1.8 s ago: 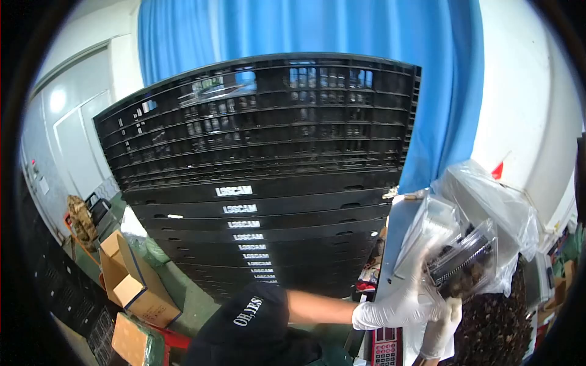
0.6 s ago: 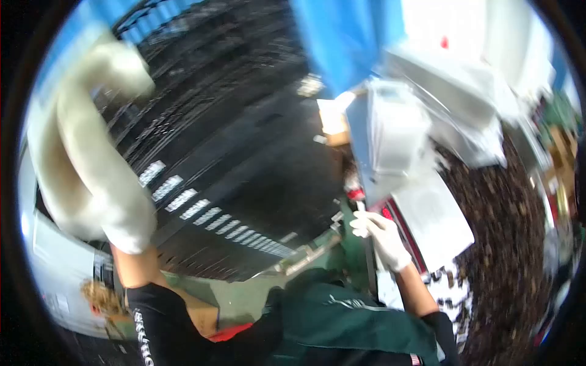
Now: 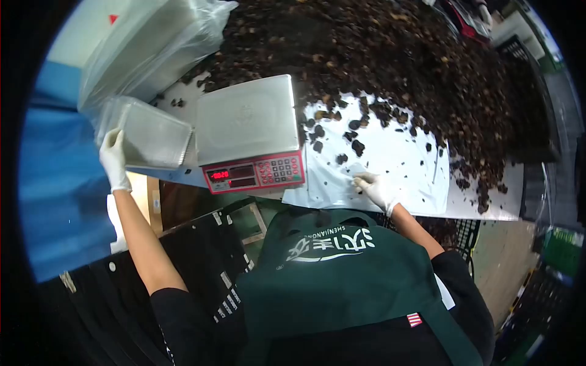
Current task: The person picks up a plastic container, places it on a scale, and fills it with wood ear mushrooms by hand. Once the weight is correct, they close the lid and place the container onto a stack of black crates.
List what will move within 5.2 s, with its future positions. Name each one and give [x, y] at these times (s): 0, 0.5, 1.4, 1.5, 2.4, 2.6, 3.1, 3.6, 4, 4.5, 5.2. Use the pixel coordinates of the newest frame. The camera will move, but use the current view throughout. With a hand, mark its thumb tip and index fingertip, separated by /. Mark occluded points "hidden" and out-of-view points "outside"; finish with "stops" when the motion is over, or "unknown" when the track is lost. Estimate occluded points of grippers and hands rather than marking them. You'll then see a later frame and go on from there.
clear plastic clamshell container: [146, 134] [138, 131] [248, 126] stops
left hand: [120, 132]/[119, 130] [93, 139]/[95, 141] [351, 197]/[331, 159] [352, 198]/[332, 160] [354, 194]/[330, 157] [354, 194]/[330, 157] [354, 197]/[333, 157] [345, 200]/[327, 162] stops
right hand: [355, 180]/[355, 177] [380, 144]/[378, 142] [375, 152]/[368, 129] [391, 162]/[387, 138] [369, 181]/[367, 154] [392, 182]/[402, 150] [384, 187]/[405, 166] [355, 195]/[368, 169] [409, 148]/[429, 138] [360, 168]/[362, 159] [395, 127]/[398, 119]

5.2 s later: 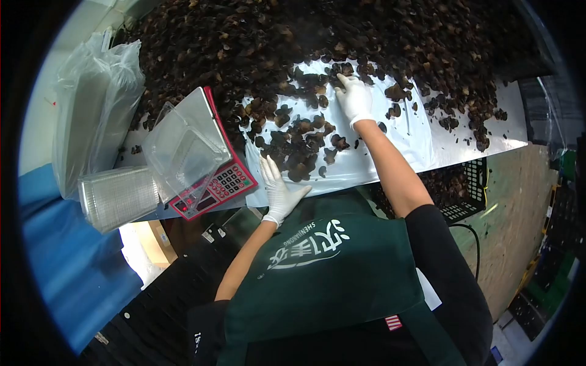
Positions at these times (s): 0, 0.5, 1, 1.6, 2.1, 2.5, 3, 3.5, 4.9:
right hand: [337, 87]/[338, 76] [319, 91]/[321, 79] [429, 146]/[430, 146] [267, 119]/[251, 92] [299, 106]/[299, 95] [273, 132]/[275, 132] [411, 102]/[420, 85] [320, 149]/[318, 123] [304, 99]/[301, 93]

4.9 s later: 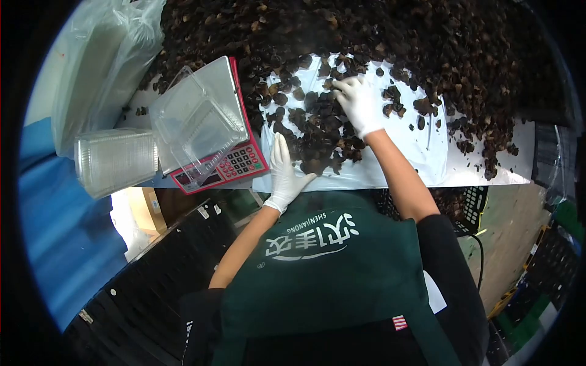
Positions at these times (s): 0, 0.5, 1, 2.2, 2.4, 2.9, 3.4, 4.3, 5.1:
clear plastic clamshell container: [197, 124] [197, 124] [197, 124] [197, 124] [197, 124] [197, 124] [197, 124] [197, 124] [201, 112]
handful of wood ear mushrooms: [319, 142] [319, 142] [325, 134] [184, 142] [194, 153] [204, 140] stops
left hand: [313, 174]/[280, 135] [314, 174]/[279, 135] [312, 154]/[288, 108] [198, 150]/[174, 126] [201, 164]/[177, 129] [152, 191]/[146, 184] [159, 198]/[154, 193] [160, 218]/[157, 211] [191, 193]/[194, 177]
right hand: [336, 92]/[335, 85] [449, 151]/[456, 149] [341, 157]/[358, 107] [200, 141]/[175, 125] [212, 148]/[184, 132] [344, 148]/[360, 116] [333, 125]/[329, 115] [186, 75]/[188, 74] [180, 62]/[189, 48]

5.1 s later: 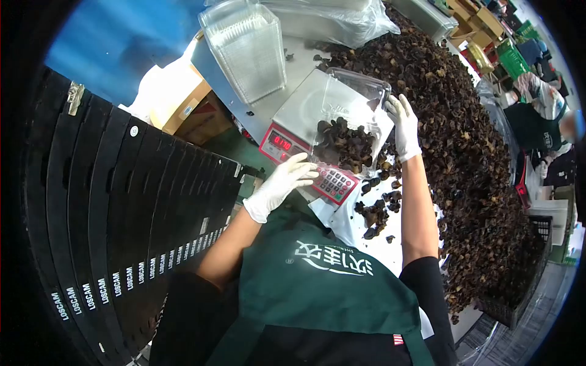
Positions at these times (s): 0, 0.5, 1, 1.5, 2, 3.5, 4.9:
clear plastic clamshell container: [350, 126] [343, 148] [336, 89] hidden hidden hidden hidden
clear plastic clamshell container: hidden hidden hidden hidden hidden [257, 52] [347, 128]
handful of wood ear mushrooms: [344, 145] [344, 144] [335, 93] hidden hidden hidden hidden
left hand: [303, 165]/[306, 155] [312, 152]/[313, 155] [277, 130]/[268, 122] unknown
right hand: [397, 100]/[398, 94] [372, 173]/[374, 170] [369, 133]/[369, 135] [226, 166]/[213, 145] [213, 199]/[203, 191] [388, 235]/[388, 230] [459, 209]/[472, 206]

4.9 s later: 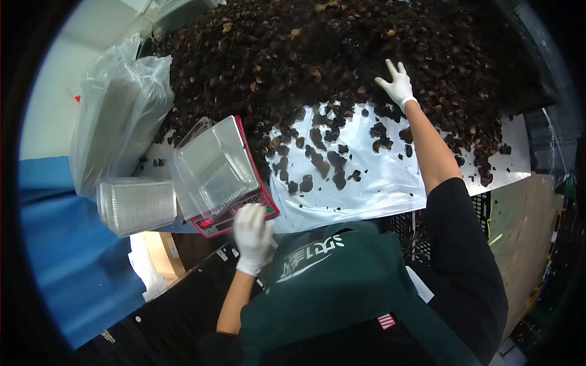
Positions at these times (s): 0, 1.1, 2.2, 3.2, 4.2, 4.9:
left hand: [271, 220]/[261, 205] [328, 207]/[295, 179] [328, 206]/[298, 180] stops
right hand: [376, 81]/[386, 62] [361, 122]/[364, 107] [354, 157]/[355, 153] [441, 189]/[444, 182] [373, 168]/[375, 159] [367, 178]/[369, 158]

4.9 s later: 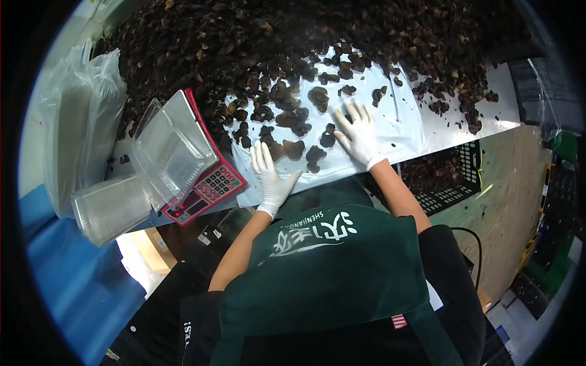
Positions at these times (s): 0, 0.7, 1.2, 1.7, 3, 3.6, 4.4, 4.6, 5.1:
handful of wood ear mushrooms: hidden hidden [286, 135] [284, 144] [284, 143] [294, 139] [289, 116] [287, 110] [154, 169]
left hand: [298, 171]/[263, 143] [299, 170]/[263, 144] [290, 170]/[249, 148] [294, 171]/[250, 149] [258, 167]/[255, 161] [282, 167]/[267, 118] [286, 132]/[275, 99] [289, 129]/[278, 103] [167, 178]/[148, 161]
right hand: [339, 132]/[338, 109] [415, 136]/[418, 127] [282, 70]/[282, 45] [305, 155]/[285, 142] [340, 135]/[343, 110] [321, 178]/[329, 131] [297, 129]/[288, 93] [292, 118]/[276, 95] [163, 170]/[139, 155]

